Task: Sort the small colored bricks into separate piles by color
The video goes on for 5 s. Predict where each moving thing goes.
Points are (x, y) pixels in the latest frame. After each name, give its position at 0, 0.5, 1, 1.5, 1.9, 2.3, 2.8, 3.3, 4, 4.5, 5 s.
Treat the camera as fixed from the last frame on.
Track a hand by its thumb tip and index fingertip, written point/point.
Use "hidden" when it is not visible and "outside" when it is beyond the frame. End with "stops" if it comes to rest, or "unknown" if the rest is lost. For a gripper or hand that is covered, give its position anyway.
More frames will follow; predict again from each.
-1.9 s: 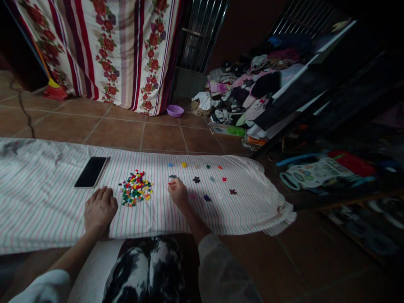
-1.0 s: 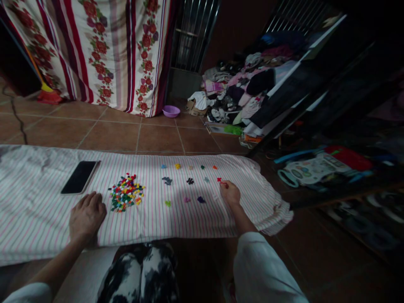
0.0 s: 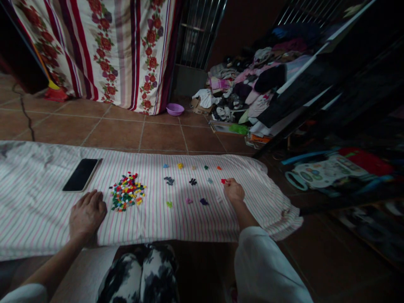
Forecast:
small yellow brick: (146, 186) (146, 186) (146, 186) (146, 186) (146, 187) (147, 188) (149, 186) (155, 181) (182, 168) stops
right hand: (227, 184)/(226, 182) (227, 185)/(227, 182) (202, 180)/(199, 178) (152, 191)/(146, 189) (148, 189)/(145, 185) (149, 188)/(146, 187) (151, 186)/(149, 187) (157, 183)/(155, 181) (184, 170)/(182, 168) (183, 170)/(181, 165) (168, 168)/(165, 164)

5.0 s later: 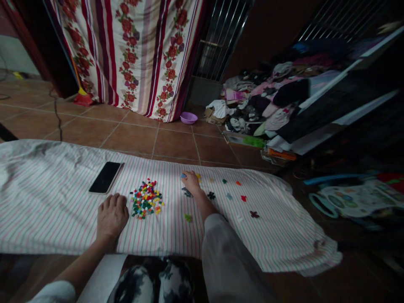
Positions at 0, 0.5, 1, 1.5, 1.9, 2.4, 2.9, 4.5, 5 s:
bunch of black bricks: (211, 195) (211, 195) (211, 195) (211, 195) (211, 195) (211, 195) (211, 195) hidden (200, 193)
right hand: (185, 178)/(181, 174) (180, 177)/(176, 174) (179, 176)/(178, 175) (186, 176)/(184, 175) (181, 188)/(187, 187) (177, 190)/(179, 189) (176, 190)/(179, 188) (203, 193)/(202, 193) (198, 193)/(199, 192)

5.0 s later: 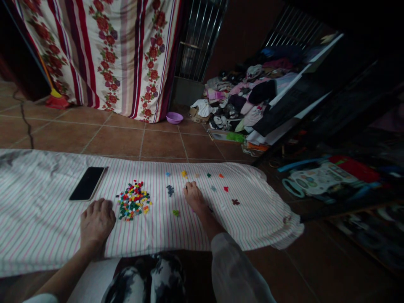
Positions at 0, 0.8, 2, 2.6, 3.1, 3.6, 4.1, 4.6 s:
right hand: (185, 188)/(186, 188) (185, 188)/(187, 187) (194, 183)/(188, 181) (213, 190)/(210, 186) (205, 192)/(201, 189) (205, 192)/(201, 188) (204, 193)/(201, 188) (226, 189)/(224, 186)

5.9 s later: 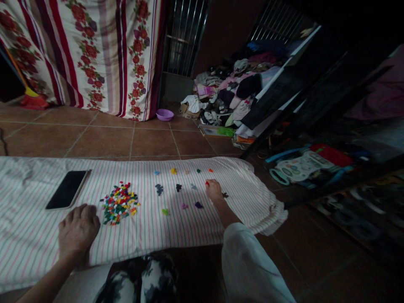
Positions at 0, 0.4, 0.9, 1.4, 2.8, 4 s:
left hand: (94, 215)/(93, 210) (94, 215)/(94, 209) (93, 216)/(93, 210) (93, 216)/(93, 210) (93, 214)/(93, 210) (113, 240)/(101, 222)
right hand: (208, 185)/(205, 184) (208, 184)/(206, 180) (205, 194)/(200, 190) (153, 225)/(143, 219) (137, 214)/(132, 209) (142, 218)/(140, 218)

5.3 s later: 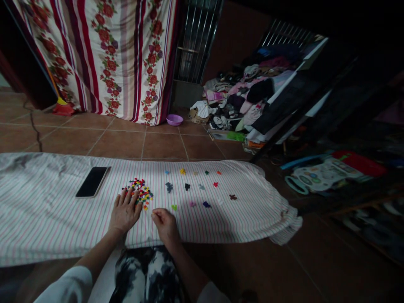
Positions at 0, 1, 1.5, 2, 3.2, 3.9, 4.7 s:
small yellow brick: (153, 213) (185, 172) (185, 171) (184, 172) (184, 172) hidden hidden
right hand: (154, 214)/(152, 213) (185, 174)/(184, 172) (188, 172)/(184, 170) (188, 174)/(184, 167) (151, 190)/(146, 186) (147, 185)/(143, 182) (146, 184)/(141, 181)

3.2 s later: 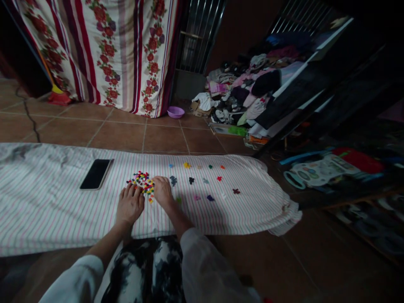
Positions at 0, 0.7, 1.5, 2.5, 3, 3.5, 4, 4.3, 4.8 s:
small dark brick: hidden hidden hidden hidden hidden hidden (151, 174) (168, 178) (208, 192)
right hand: (156, 184)/(150, 180) (151, 178)/(147, 176) (150, 177)/(144, 175) (149, 178)/(146, 177) (151, 179)/(145, 177) (151, 178)/(145, 176) (154, 176)/(149, 173) (170, 180)/(166, 177) (211, 195)/(205, 192)

